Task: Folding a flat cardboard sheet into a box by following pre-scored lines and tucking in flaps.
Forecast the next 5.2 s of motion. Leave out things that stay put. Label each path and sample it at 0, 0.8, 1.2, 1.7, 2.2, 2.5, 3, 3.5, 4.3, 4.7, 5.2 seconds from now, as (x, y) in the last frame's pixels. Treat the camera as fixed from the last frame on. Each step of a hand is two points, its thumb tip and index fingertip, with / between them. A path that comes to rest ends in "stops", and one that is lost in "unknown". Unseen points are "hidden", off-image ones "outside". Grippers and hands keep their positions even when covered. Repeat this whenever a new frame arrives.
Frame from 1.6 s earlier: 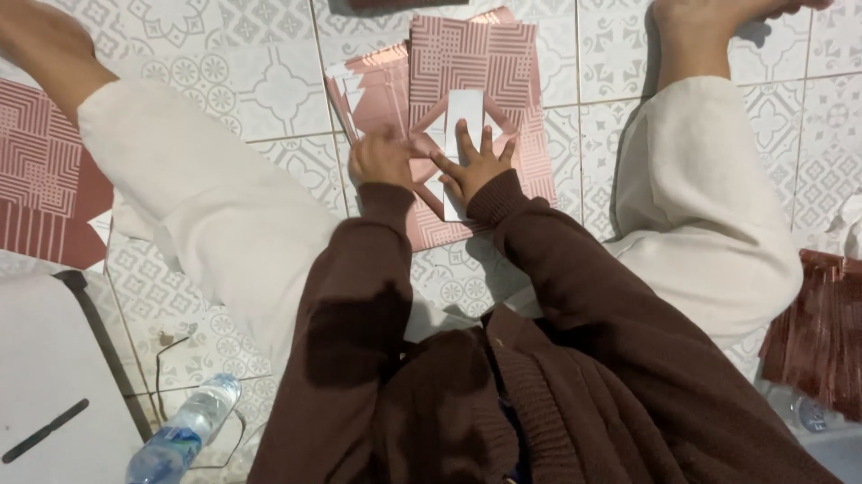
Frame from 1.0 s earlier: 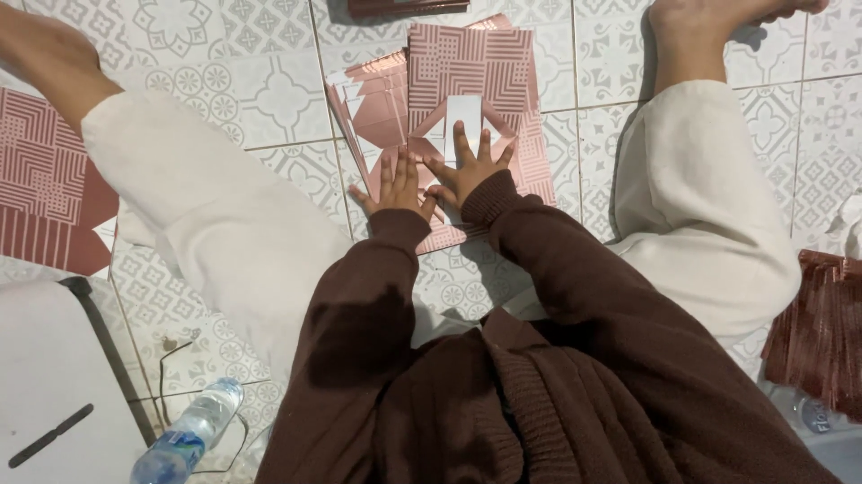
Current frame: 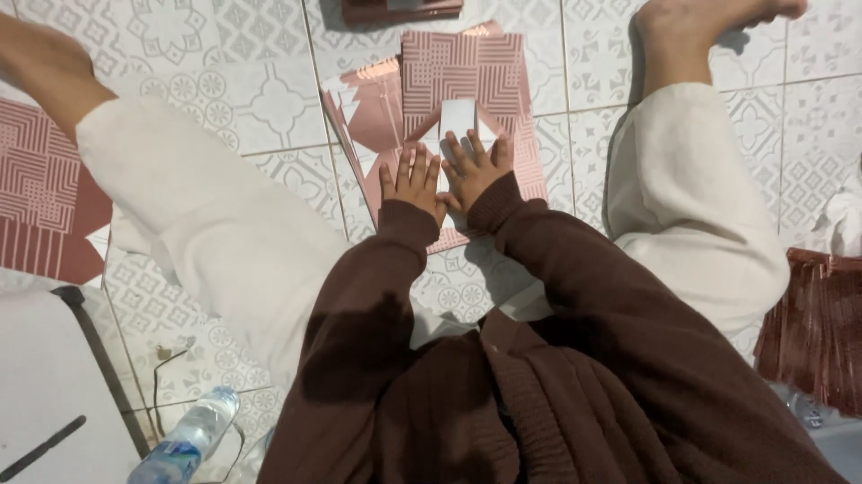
pink patterned cardboard bag with folded flaps: (461, 121) (458, 117) (458, 116) (458, 116) (444, 111) stops
left hand: (441, 192)/(435, 157) (470, 189)/(440, 151) (477, 198)/(464, 157) (483, 202)/(463, 152) (489, 203)/(457, 151) stops
right hand: (440, 191)/(444, 161) (483, 170)/(478, 141) (479, 184)/(468, 156) (487, 178)/(479, 157) (471, 159)/(472, 124) (469, 152)/(473, 122) (477, 156)/(476, 129) (470, 189)/(472, 132) (490, 187)/(474, 139) (453, 170)/(469, 122) (433, 139)/(461, 82)

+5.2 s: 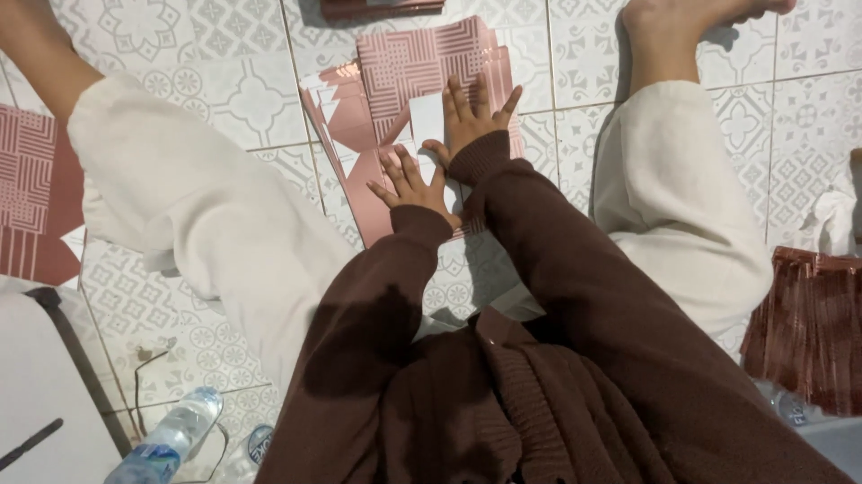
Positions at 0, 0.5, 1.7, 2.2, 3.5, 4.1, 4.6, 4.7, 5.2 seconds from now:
left hand: (454, 219)/(433, 165) (443, 195)/(408, 161) (409, 141)/(410, 147) (421, 193)/(411, 158) (426, 202)/(413, 164) (432, 207)/(417, 158) (433, 216)/(414, 158) (434, 215)/(415, 158) (436, 227)/(422, 165)
right hand: (422, 141)/(448, 86) (403, 164)/(397, 133) (468, 140)/(472, 139) (469, 162)/(464, 144) (430, 160)/(430, 148) (476, 149)/(475, 130) (478, 150)/(506, 116) (480, 156)/(506, 119) (467, 215)/(455, 164)

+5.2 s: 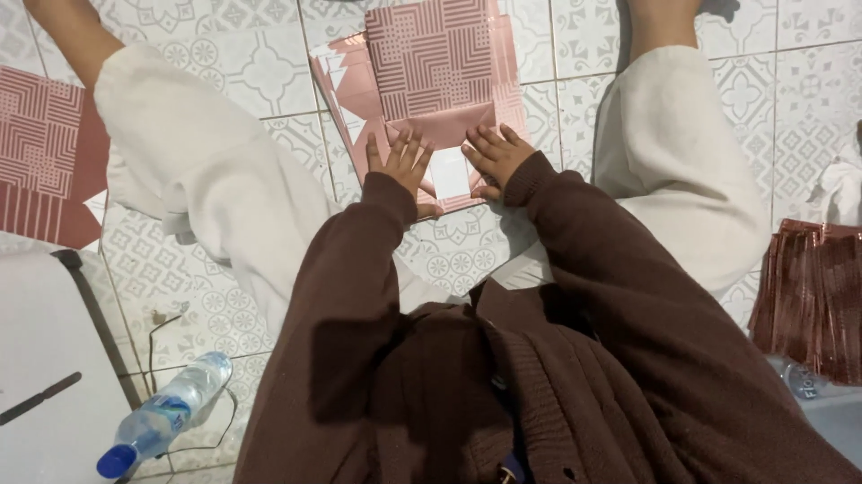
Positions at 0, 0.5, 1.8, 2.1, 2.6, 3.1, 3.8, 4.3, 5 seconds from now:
left hand: (441, 210)/(428, 147) (429, 180)/(430, 147) (439, 198)/(433, 150) (438, 174)/(430, 150) (436, 160)/(426, 141) (455, 207)/(435, 169) stops
right hand: (472, 198)/(461, 147) (465, 191)/(464, 172) (467, 182)/(474, 169) (475, 165)/(478, 159) (474, 151)/(477, 137) (470, 149)/(475, 136) (469, 173)/(467, 168) (508, 163)/(499, 161) (458, 180)/(445, 159)

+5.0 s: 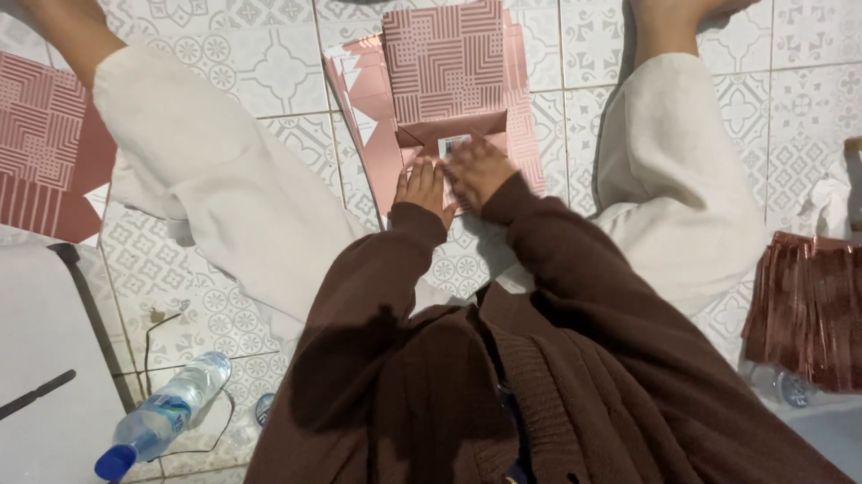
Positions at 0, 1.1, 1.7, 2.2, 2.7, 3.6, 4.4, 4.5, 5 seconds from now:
left hand: (453, 204)/(436, 164) (446, 207)/(423, 166) (446, 209)/(424, 165) (445, 212)/(425, 165) (446, 211)/(425, 166) (440, 168)/(432, 160) (433, 168)/(434, 137) stops
right hand: (460, 175)/(447, 154) (465, 181)/(464, 162) (438, 187)/(432, 155) (444, 164)/(453, 113) (440, 139)/(459, 104) (442, 137)/(460, 97) (485, 161)/(496, 124) (477, 158)/(484, 122) (459, 147)/(469, 111)

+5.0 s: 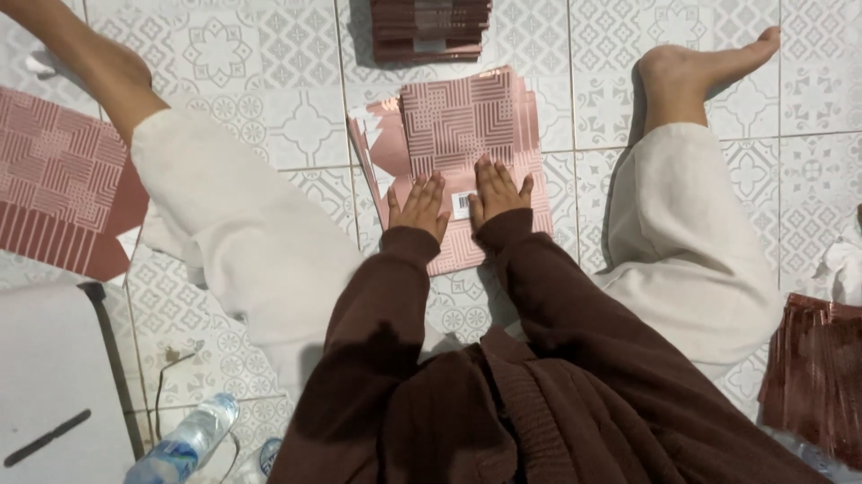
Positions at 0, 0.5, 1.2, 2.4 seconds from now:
left hand: (447, 212)/(441, 180) (440, 212)/(431, 200) (443, 204)/(439, 171) (440, 204)/(420, 164)
right hand: (469, 193)/(479, 161) (386, 128)/(396, 87) (471, 90)/(501, 54) (492, 200)/(504, 161)

